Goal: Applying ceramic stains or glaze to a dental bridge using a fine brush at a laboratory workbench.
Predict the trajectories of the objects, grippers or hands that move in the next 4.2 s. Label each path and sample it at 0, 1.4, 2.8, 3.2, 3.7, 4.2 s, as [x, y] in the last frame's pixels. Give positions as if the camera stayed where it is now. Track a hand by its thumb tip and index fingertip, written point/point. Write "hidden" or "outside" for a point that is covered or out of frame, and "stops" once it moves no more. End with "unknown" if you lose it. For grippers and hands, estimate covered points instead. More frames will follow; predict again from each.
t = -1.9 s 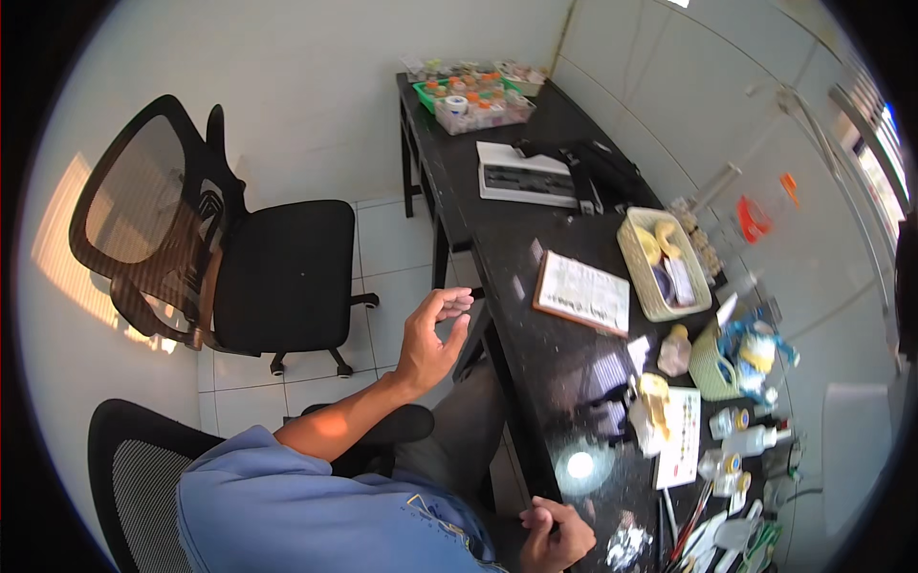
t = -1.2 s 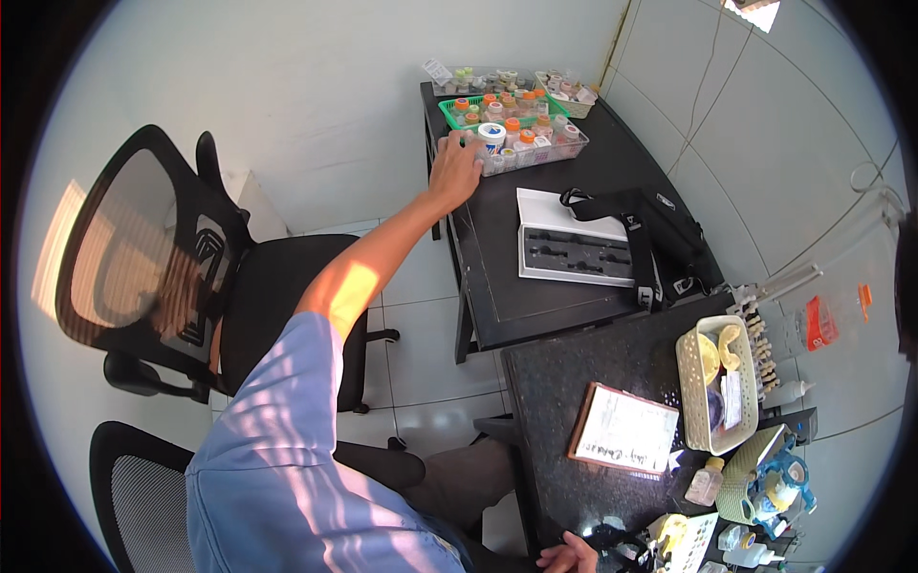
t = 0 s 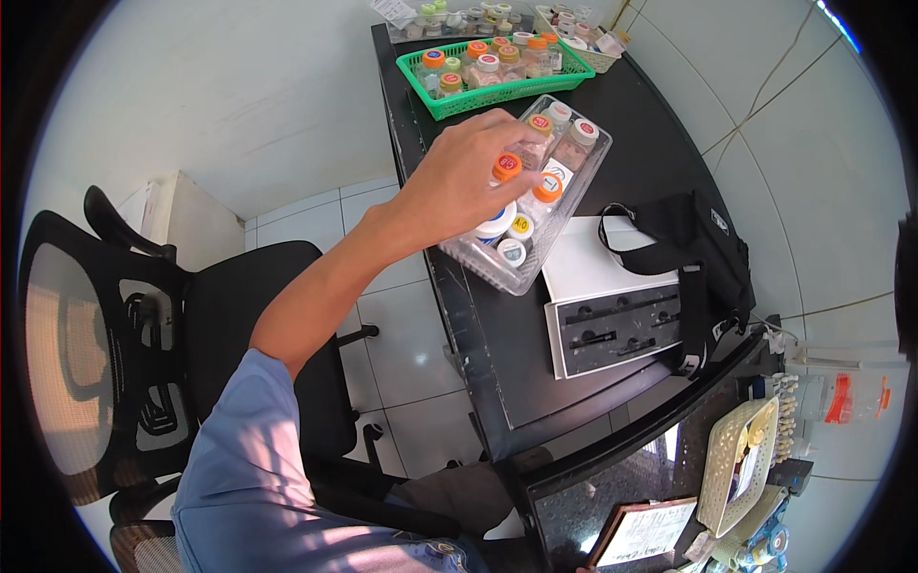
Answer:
white jar with blue logo lid: [493, 219] [492, 223] [494, 191] [484, 210] stops
left hand: [533, 180]/[534, 147] [457, 68]/[445, 56] [485, 198]/[507, 156] [490, 202]/[509, 143] [428, 73]/[401, 70] [415, 91]/[397, 63]

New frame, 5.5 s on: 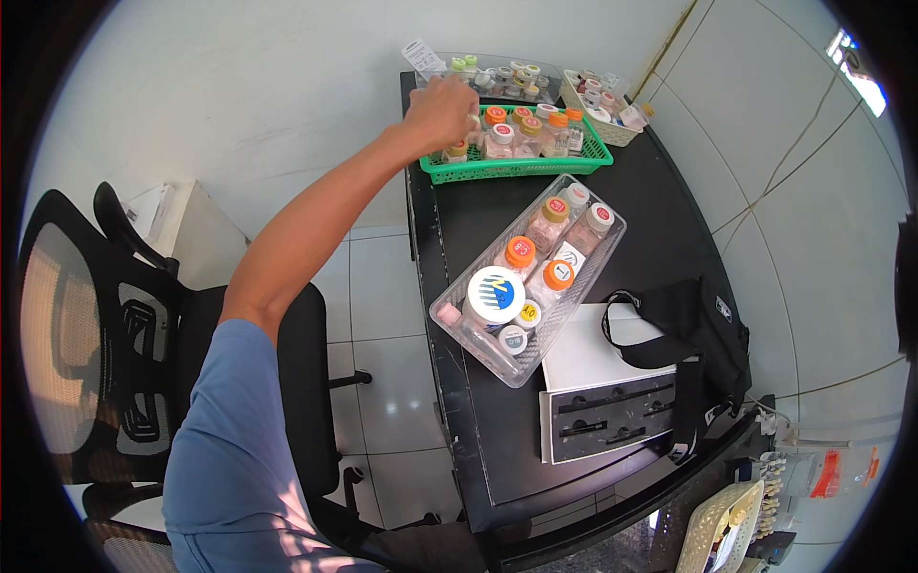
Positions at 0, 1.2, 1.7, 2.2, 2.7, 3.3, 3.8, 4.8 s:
left hand: [469, 122]/[460, 113] [487, 124]/[462, 115] [455, 183]/[414, 138] [457, 204]/[421, 188] [459, 203]/[414, 185] [447, 215]/[414, 196] [415, 195]/[413, 224] [391, 212]/[413, 253]
right hand: outside outside outside outside outside outside [507, 515]/[486, 468] [526, 48]/[525, 44]

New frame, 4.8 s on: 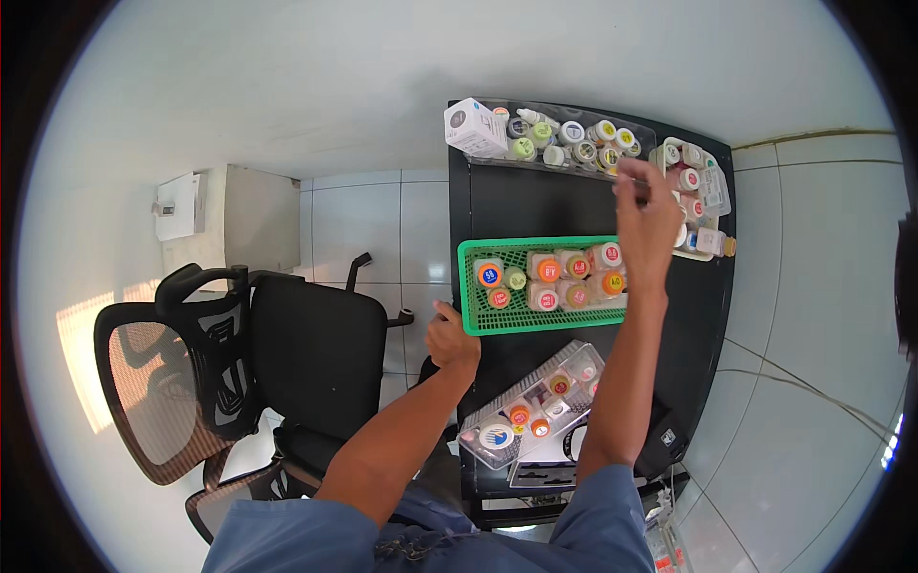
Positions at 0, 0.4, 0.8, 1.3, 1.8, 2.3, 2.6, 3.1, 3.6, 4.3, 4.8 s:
small white carton: [475, 129] [461, 124] [529, 207] [559, 213] [559, 213] [559, 213] [559, 213] hidden hidden hidden hidden
small bottle with green flip cap: [522, 149] [522, 149] [522, 149] [522, 149] [572, 180] outside outside outside outside outside outside
left hand: [441, 300]/[458, 320] [439, 301]/[455, 318] [437, 302]/[455, 320] [443, 302]/[457, 322] [443, 300]/[459, 318] [423, 331]/[432, 322] outside outside outside outside outside
right hand: [621, 182]/[624, 166] [469, 138]/[472, 92] [538, 228]/[550, 179] [533, 168]/[554, 140] [599, 170]/[586, 180] outside/[626, 572] outside outside outside outside outside

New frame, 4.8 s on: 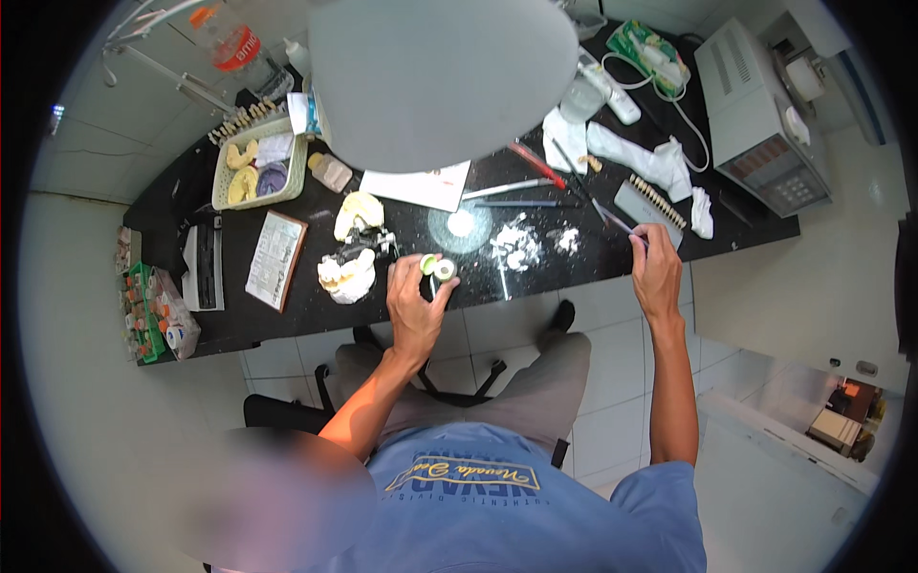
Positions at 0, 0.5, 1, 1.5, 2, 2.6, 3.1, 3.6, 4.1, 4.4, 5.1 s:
lilac mixing spatula: [621, 225] hidden hidden hidden [688, 348] [589, 358] [596, 341] [530, 286] [515, 277] [492, 273] [499, 274]
white desk lamp: [438, 79] [515, 57] [648, 9] outside outside hidden hidden hidden hidden hidden hidden
left hand: [454, 281]/[438, 256] [480, 388]/[475, 367] [471, 415]/[470, 399] [463, 377]/[458, 360] [452, 364]/[451, 350] [437, 315]/[423, 306] [462, 281]/[411, 244] [454, 285]/[419, 255] [454, 291]/[439, 269] [457, 291]/[426, 258] [457, 293]/[434, 259]
right hand: [643, 229]/[647, 225] [610, 68]/[611, 64] [626, 58]/[628, 50] [656, 44]/[662, 29] [692, 344]/[692, 345] [594, 357]/[594, 360] [608, 353]/[600, 350] [551, 295]/[539, 285] [538, 282]/[522, 273] [510, 279]/[494, 272] [508, 277]/[494, 272]

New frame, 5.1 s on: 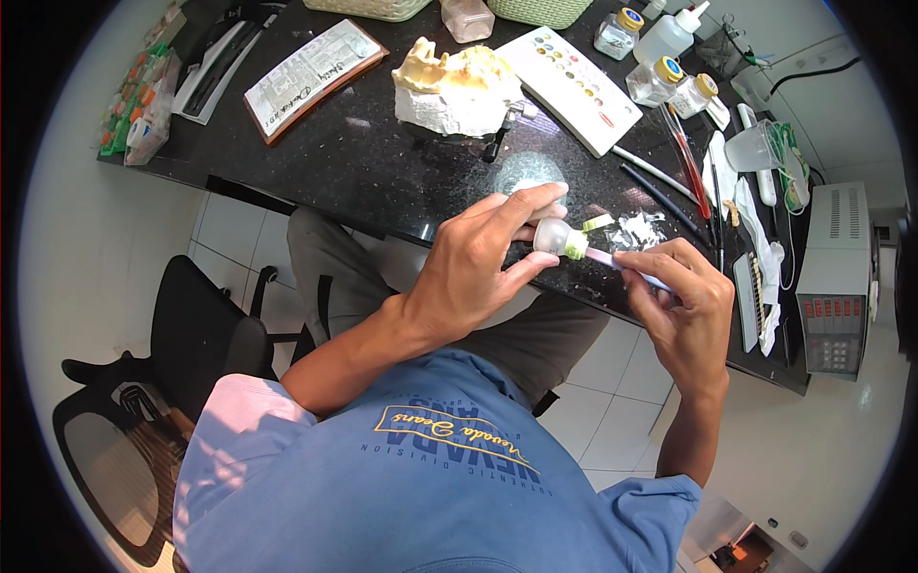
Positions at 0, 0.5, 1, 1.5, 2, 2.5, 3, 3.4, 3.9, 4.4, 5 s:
small bottle with green flip cap: [559, 239] [543, 224] [531, 223] [535, 223] [547, 228] [535, 219] [529, 212] [533, 212] [548, 224] [536, 217] [527, 208]
lilac mixing spatula: [621, 265] [633, 272] [596, 272] [607, 256] [591, 243] [620, 263] [612, 267] [602, 243] [585, 236] [608, 249] [598, 277]
left hand: [546, 259]/[557, 189] [525, 247]/[541, 186] [522, 237]/[531, 181] [520, 238]/[530, 176] [529, 245]/[541, 180] [517, 236]/[531, 177] [518, 232]/[538, 163] [518, 233]/[530, 153] [527, 237]/[543, 159] [524, 237]/[527, 154] [533, 232]/[534, 155]
right hand: [635, 277]/[627, 258] [653, 289]/[651, 268] [620, 298]/[617, 271] [642, 287]/[638, 257] [616, 269]/[609, 245] [644, 292]/[646, 265] [632, 297]/[632, 271] [643, 276]/[631, 245] [607, 262]/[602, 237] [636, 280]/[636, 252] [618, 303]/[617, 275]

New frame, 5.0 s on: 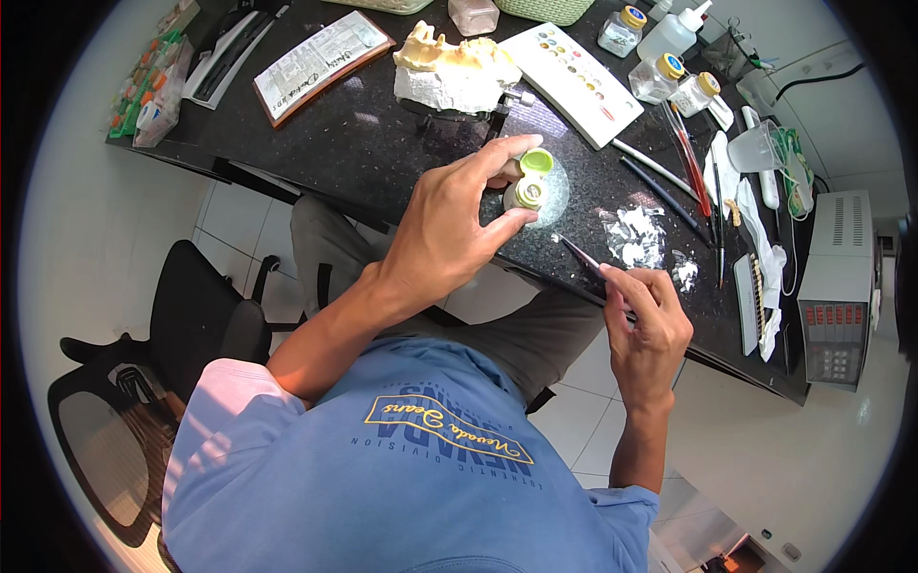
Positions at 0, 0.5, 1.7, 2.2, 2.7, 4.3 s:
small bottle with green flip cap: [525, 195] [530, 191] [538, 174] stops
lilac mixing spatula: [595, 268] [798, 240] [600, 265] [596, 268] [594, 271] [604, 278]
left hand: [531, 219]/[533, 143] [530, 214]/[541, 181] [514, 194]/[537, 153] [513, 194]/[535, 155] stops
right hand: [616, 296]/[614, 266] [796, 259]/[805, 238] [621, 290]/[616, 260] [620, 299]/[615, 265] stops

